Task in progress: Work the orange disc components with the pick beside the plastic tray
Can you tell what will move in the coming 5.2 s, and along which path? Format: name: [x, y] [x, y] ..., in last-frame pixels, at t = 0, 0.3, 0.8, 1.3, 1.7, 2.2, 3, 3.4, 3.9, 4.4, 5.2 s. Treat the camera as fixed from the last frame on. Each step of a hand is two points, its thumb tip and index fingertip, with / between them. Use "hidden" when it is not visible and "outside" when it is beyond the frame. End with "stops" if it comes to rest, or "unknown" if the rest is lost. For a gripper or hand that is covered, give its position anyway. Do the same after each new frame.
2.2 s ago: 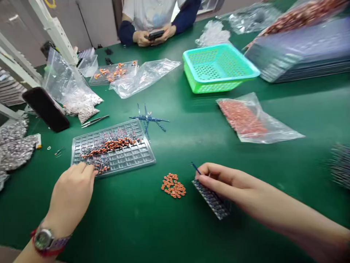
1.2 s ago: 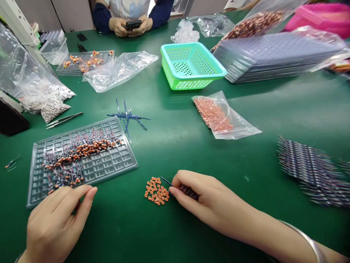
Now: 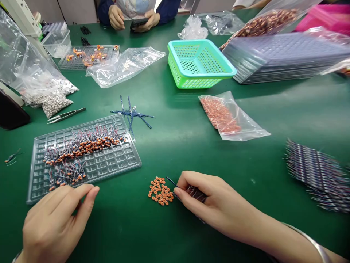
dark blue circuit board panel with thin pick-like strip: [195, 193] [194, 194] [192, 198] [182, 200] [194, 204] outside [198, 207] [192, 194] [194, 193] [185, 177] [180, 173]
left hand: [90, 194]/[91, 193] [90, 194]/[92, 193] [92, 196]/[93, 195] [95, 203]/[95, 201] [139, 220]/[143, 216] [184, 257]/[188, 260] [66, 189]/[63, 193] [71, 183]/[72, 170] [65, 182]/[74, 171] [140, 212]/[146, 203] [135, 209]/[140, 200]
right hand: [178, 187]/[190, 203] [177, 187]/[187, 203] [177, 189]/[189, 204] [172, 193]/[185, 210] [175, 195]/[194, 212] outside/[183, 258] [188, 184]/[179, 183] [177, 182]/[183, 191] [176, 183]/[182, 194] [168, 173]/[175, 185] [167, 169]/[172, 180]

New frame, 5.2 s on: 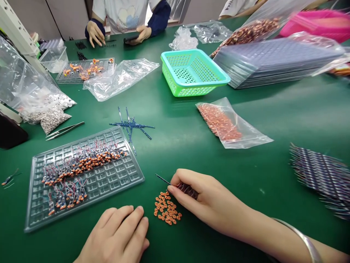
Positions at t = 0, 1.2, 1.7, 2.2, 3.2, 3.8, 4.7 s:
dark blue circuit board panel with thin pick-like strip: [187, 190] [189, 190] [190, 191] [189, 197] [184, 198] [216, 258] [216, 228]
left hand: [142, 234]/[147, 222] [146, 240]/[151, 222] [146, 239]/[152, 223] [146, 238]/[151, 222] [150, 230]/[155, 217] outside [82, 214]/[85, 212]
right hand: [172, 185]/[179, 197] [174, 191]/[183, 200] [174, 191]/[183, 200] [175, 193]/[184, 205] [173, 193]/[188, 207] outside/[208, 260] [203, 200]/[192, 197]

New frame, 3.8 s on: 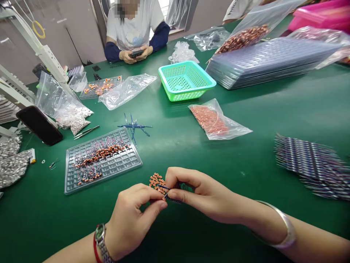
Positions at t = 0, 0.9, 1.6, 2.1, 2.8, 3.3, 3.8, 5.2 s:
dark blue circuit board panel with thin pick-like strip: [176, 194] [180, 181] [179, 175] [178, 174] [176, 173] [176, 172] [174, 170] [170, 175]
left hand: [164, 202]/[168, 202] [101, 179]/[103, 180] [131, 183]/[130, 186] [136, 191]/[140, 189] [139, 193]/[142, 192] [139, 193]/[143, 192] [140, 194]/[144, 193] [144, 193]/[146, 193]
right hand: [164, 191]/[172, 196] [169, 162]/[171, 168] [170, 171]/[171, 175] [167, 172]/[173, 180] [163, 171]/[171, 179] [164, 171]/[171, 178] [162, 170]/[170, 177] [163, 173]/[170, 180]

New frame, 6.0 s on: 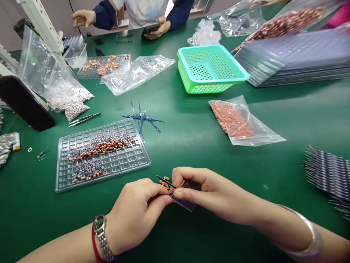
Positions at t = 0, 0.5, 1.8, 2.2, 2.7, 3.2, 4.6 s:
dark blue circuit board panel with thin pick-like strip: [184, 197] [189, 181] [188, 170] [188, 172] [188, 176] [188, 176] [182, 184]
left hand: [172, 197]/[177, 201] [110, 181]/[109, 183] [109, 174]/[111, 167] [104, 174]/[111, 167] [104, 176]/[113, 169] [104, 176]/[112, 170] [120, 186]/[128, 180]
right hand: [171, 192]/[182, 197] [178, 167]/[183, 175] [173, 168]/[179, 178] [173, 170]/[179, 179] [176, 172]/[181, 182] [174, 174]/[182, 184] [174, 178]/[182, 190]

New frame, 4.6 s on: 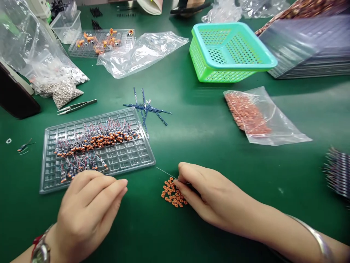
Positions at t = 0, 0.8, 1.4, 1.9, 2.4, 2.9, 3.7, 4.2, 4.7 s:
dark blue circuit board panel with thin pick-like strip: [190, 188] [215, 229] [213, 192] [216, 193] [201, 182] [199, 175] [195, 182] stops
left hand: [117, 191]/[127, 185] [143, 209]/[146, 210] [95, 185]/[91, 185] [79, 179]/[82, 184] [73, 157]/[82, 158] [116, 180]/[123, 176] [121, 189]/[129, 187] stops
right hand: [180, 180]/[191, 196] [202, 212]/[190, 207] [201, 175]/[197, 181] [208, 173]/[202, 182] [189, 171]/[187, 177] [188, 174]/[185, 169] [179, 174]/[185, 187] [178, 174]/[186, 188] [176, 174]/[183, 188]

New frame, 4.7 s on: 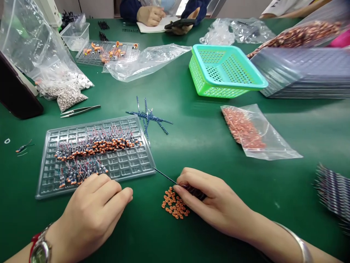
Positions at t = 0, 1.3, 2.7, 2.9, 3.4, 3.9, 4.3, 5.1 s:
dark blue circuit board panel with thin pick-like strip: [195, 192] [199, 195] [200, 193] [201, 194] [201, 196] [200, 197] [200, 197] [194, 202]
left hand: [123, 197]/[130, 195] [156, 212]/[162, 208] [117, 192]/[117, 195] [114, 191]/[116, 194] [114, 191]/[116, 194] [114, 192]/[117, 195] [115, 192]/[118, 193] [119, 195]/[120, 196]
right hand: [178, 183]/[185, 198] [181, 191]/[190, 208] [183, 187]/[188, 198] [185, 188]/[190, 200] [184, 190]/[191, 204] [183, 192]/[192, 207] [182, 191]/[190, 206] [179, 196]/[186, 214]

